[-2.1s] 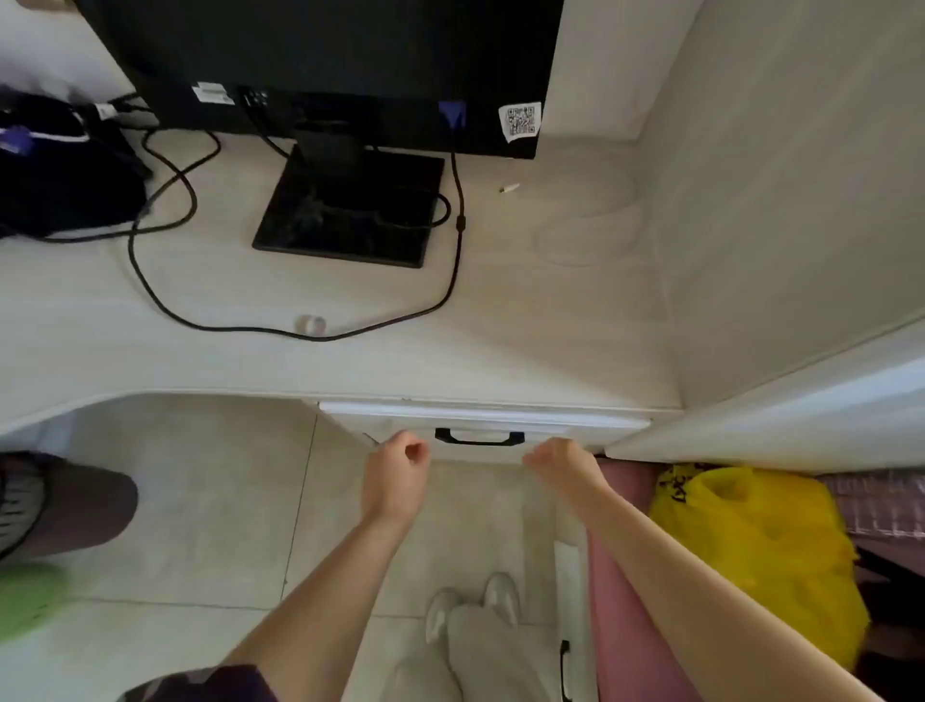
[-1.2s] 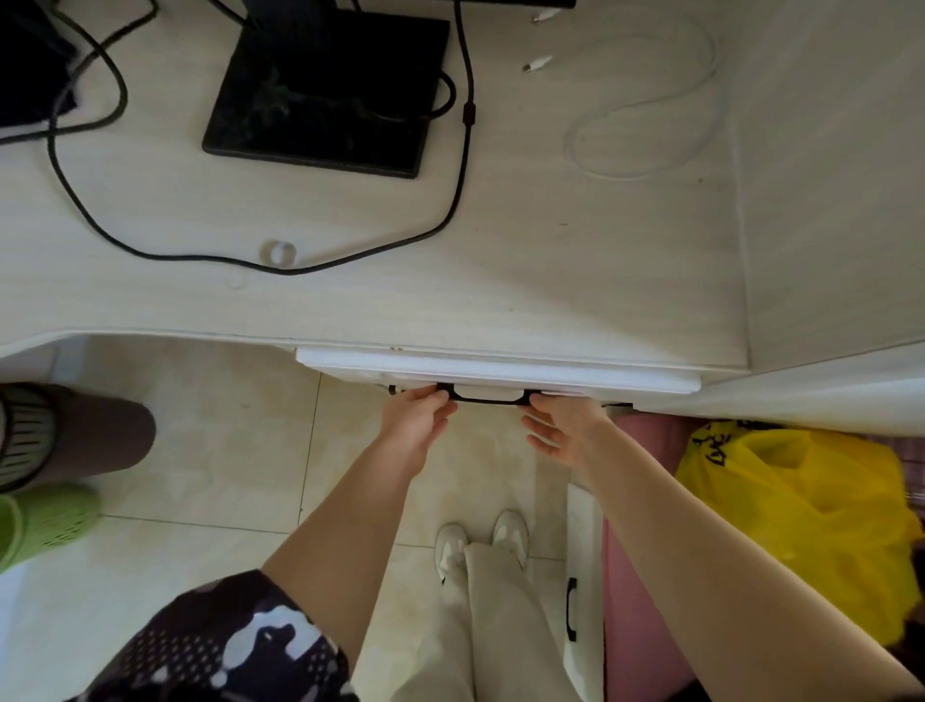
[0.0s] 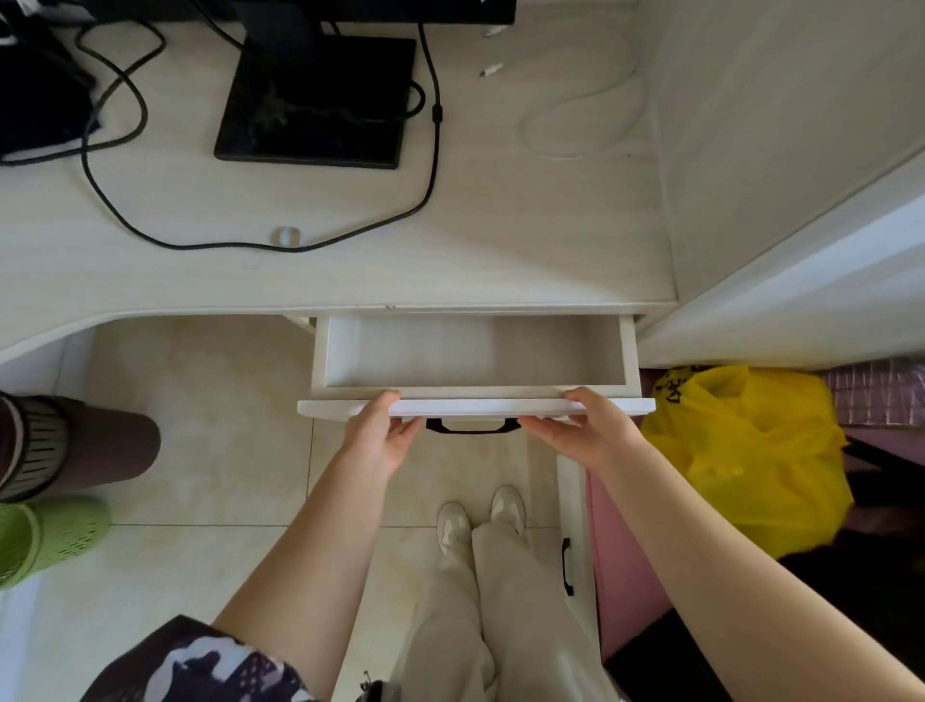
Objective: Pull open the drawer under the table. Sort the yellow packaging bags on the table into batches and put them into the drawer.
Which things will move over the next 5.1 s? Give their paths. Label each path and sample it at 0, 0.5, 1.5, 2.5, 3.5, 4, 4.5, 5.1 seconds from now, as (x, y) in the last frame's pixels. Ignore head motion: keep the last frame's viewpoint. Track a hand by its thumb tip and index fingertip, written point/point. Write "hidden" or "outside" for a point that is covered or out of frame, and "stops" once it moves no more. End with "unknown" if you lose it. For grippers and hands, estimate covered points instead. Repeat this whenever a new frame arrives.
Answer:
white drawer with black handle: (476, 369) (473, 397) (483, 406) (447, 362) stops
left hand: (403, 394)/(399, 399) (403, 483)/(398, 484) (297, 558)/(304, 545) outside outside outside outside outside
right hand: (554, 391)/(557, 393) (559, 487)/(561, 483) (484, 516)/(483, 504) outside outside outside outside outside

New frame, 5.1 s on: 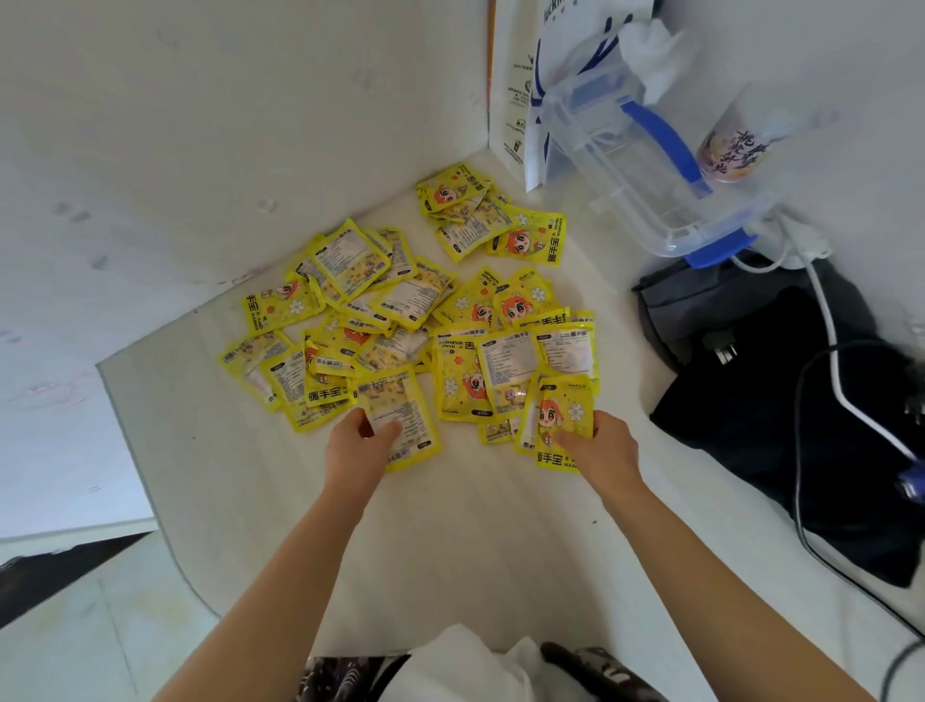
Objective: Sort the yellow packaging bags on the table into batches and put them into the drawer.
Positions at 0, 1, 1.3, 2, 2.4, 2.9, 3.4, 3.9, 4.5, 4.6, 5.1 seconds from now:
bunch of yellow packets: (397, 418) (459, 382) (441, 397) (444, 373) (443, 371) (434, 391) (424, 449) (415, 545) outside outside outside
bunch of yellow packets: (561, 421) (563, 415) (571, 424) (537, 380) (526, 384) (553, 398) (561, 453) (545, 612) outside outside outside
left hand: (402, 420)/(388, 427) (456, 384)/(453, 390) (440, 400)/(419, 395) (439, 378)/(437, 368) (441, 378)/(439, 366) (426, 400)/(427, 395) (412, 462)/(416, 453) (398, 557)/(405, 543) outside outside outside
right hand: (556, 432)/(563, 427) (563, 409)/(574, 423) (566, 416)/(593, 409) (538, 379)/(542, 363) (524, 376)/(526, 364) (552, 392)/(556, 381) (568, 452)/(566, 438) (548, 616)/(552, 599) outside outside outside

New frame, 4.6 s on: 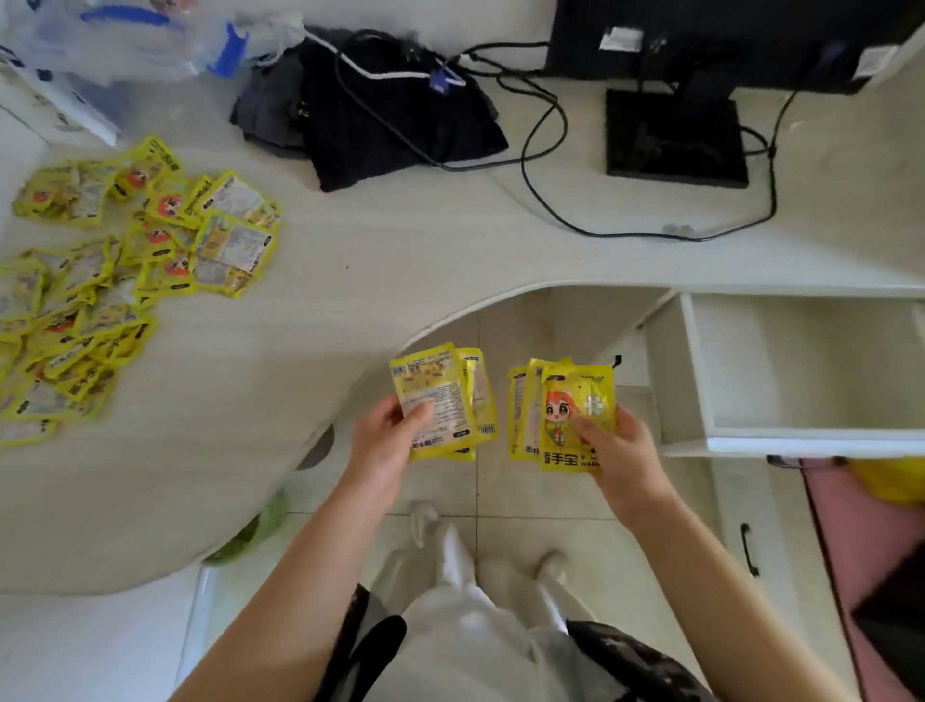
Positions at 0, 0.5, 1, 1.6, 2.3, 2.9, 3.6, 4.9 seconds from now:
bunch of yellow packets: (439, 400) (703, 449) (751, 398) (753, 378) (711, 397) (728, 388) (728, 388) hidden
bunch of yellow packets: (567, 415) (866, 503) (905, 431) (850, 374) (787, 387) (778, 391) (778, 391) hidden
left hand: (435, 408)/(431, 400) (700, 462)/(693, 448) (752, 403)/(741, 396) (755, 380)/(751, 375) (708, 402)/(706, 396) (746, 389)/(724, 373) (631, 463)/(622, 451) (182, 429)/(183, 423)
right hand: (570, 418)/(566, 407) (861, 504)/(855, 492) (901, 432)/(893, 425) (844, 373)/(840, 369) (807, 397)/(795, 389) (852, 385)/(827, 379) (703, 413)/(679, 399) (249, 329)/(240, 322)

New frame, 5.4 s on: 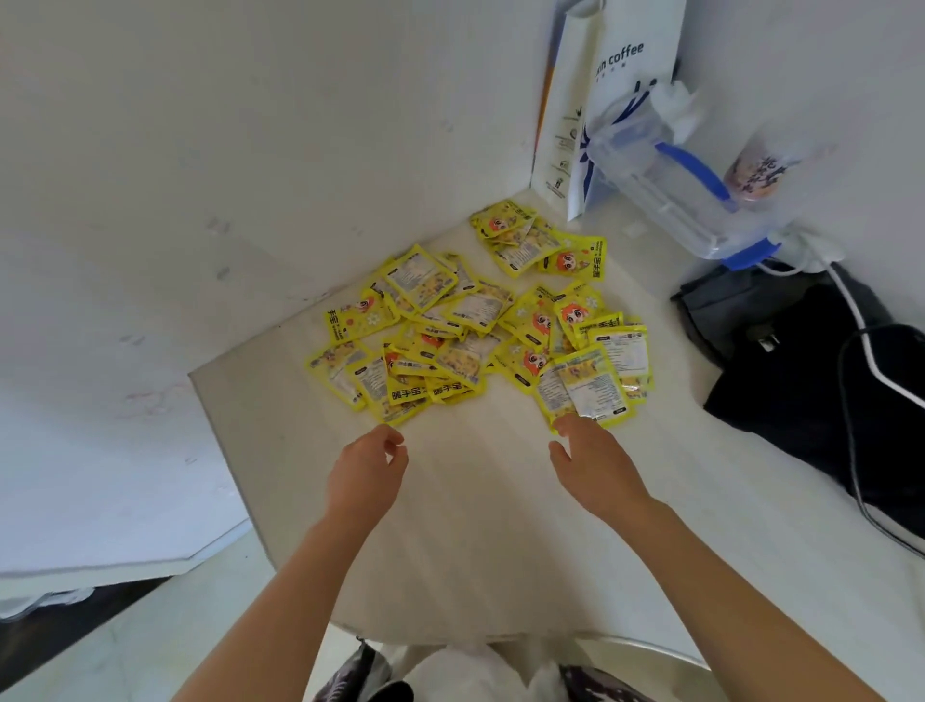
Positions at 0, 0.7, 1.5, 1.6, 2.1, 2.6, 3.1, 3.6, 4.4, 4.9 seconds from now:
bunch of yellow packets: (379, 388) (379, 384) (350, 388) (343, 377) (351, 367) (347, 372) (338, 361) (452, 291) (526, 312) (526, 319)
bunch of yellow packets: (593, 385) (589, 385) (585, 388) (603, 376) (620, 369) (614, 366) (605, 351) (614, 334) (606, 351) (604, 363)
left hand: (398, 447)/(400, 441) (385, 387)/(362, 394) (347, 403)/(347, 401) (343, 392)/(342, 392) (350, 379)/(349, 378) (352, 384)/(344, 382) (341, 372)/(333, 366) (450, 298)/(437, 289) (507, 316)/(500, 304) (510, 324)/(500, 315)
right hand: (553, 440)/(555, 422) (587, 391)/(618, 369) (581, 390)/(599, 384) (593, 375)/(609, 374) (619, 361)/(639, 371) (618, 364)/(628, 368) (604, 349)/(609, 345) (614, 324)/(632, 313) (614, 339)/(619, 335) (609, 351)/(614, 347)

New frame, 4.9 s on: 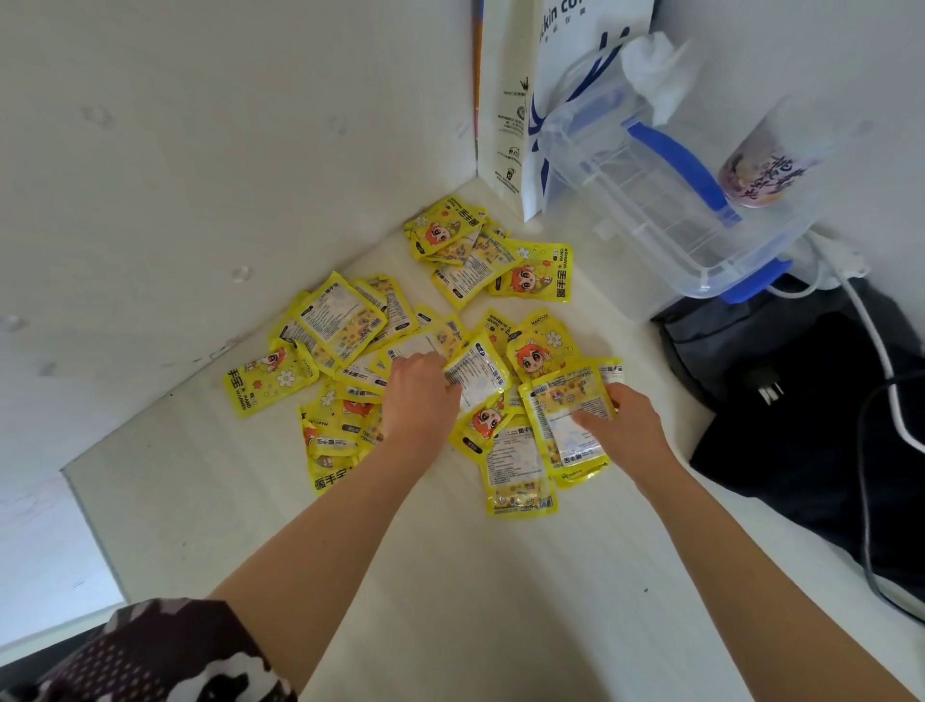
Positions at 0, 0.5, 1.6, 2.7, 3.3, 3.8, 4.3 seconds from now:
bunch of yellow packets: (470, 376) (472, 386) outside outside outside outside outside
bunch of yellow packets: (571, 415) (582, 420) outside outside outside outside outside
left hand: (451, 381)/(441, 366) (444, 389)/(435, 401) (449, 697)/(446, 665) outside outside outside outside
right hand: (575, 407)/(582, 396) (579, 410)/(586, 403) outside outside outside outside outside

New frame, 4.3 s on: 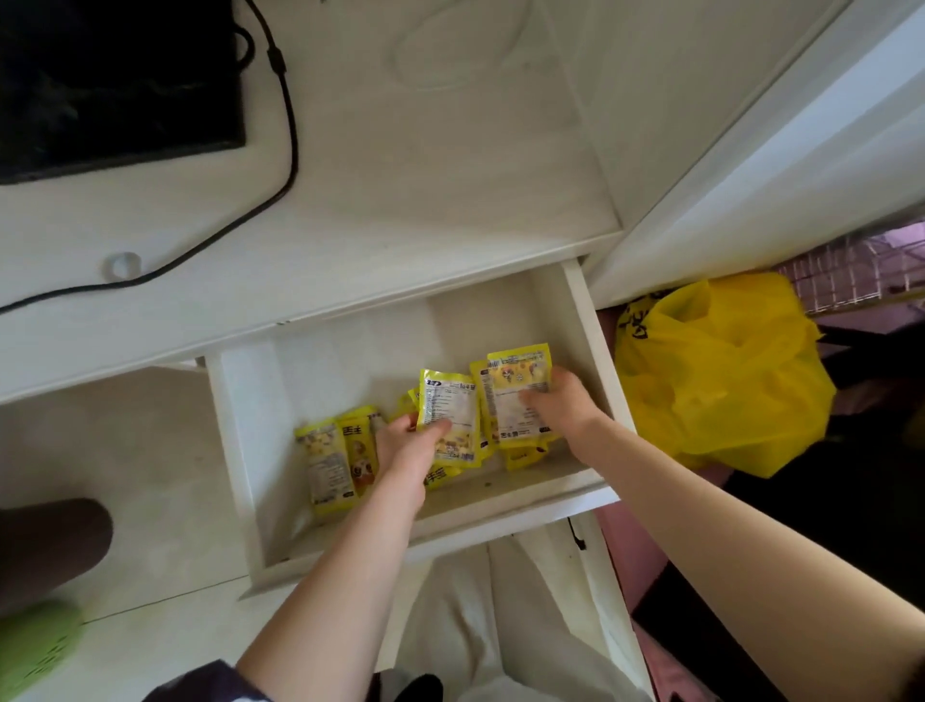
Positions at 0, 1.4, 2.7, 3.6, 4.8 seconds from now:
bunch of yellow packets: (449, 420) (341, 599) hidden hidden hidden
bunch of yellow packets: (517, 401) (405, 597) hidden hidden hidden
left hand: (452, 416)/(416, 413) outside outside outside outside
right hand: (529, 393)/(525, 384) outside/(141, 672) outside outside outside

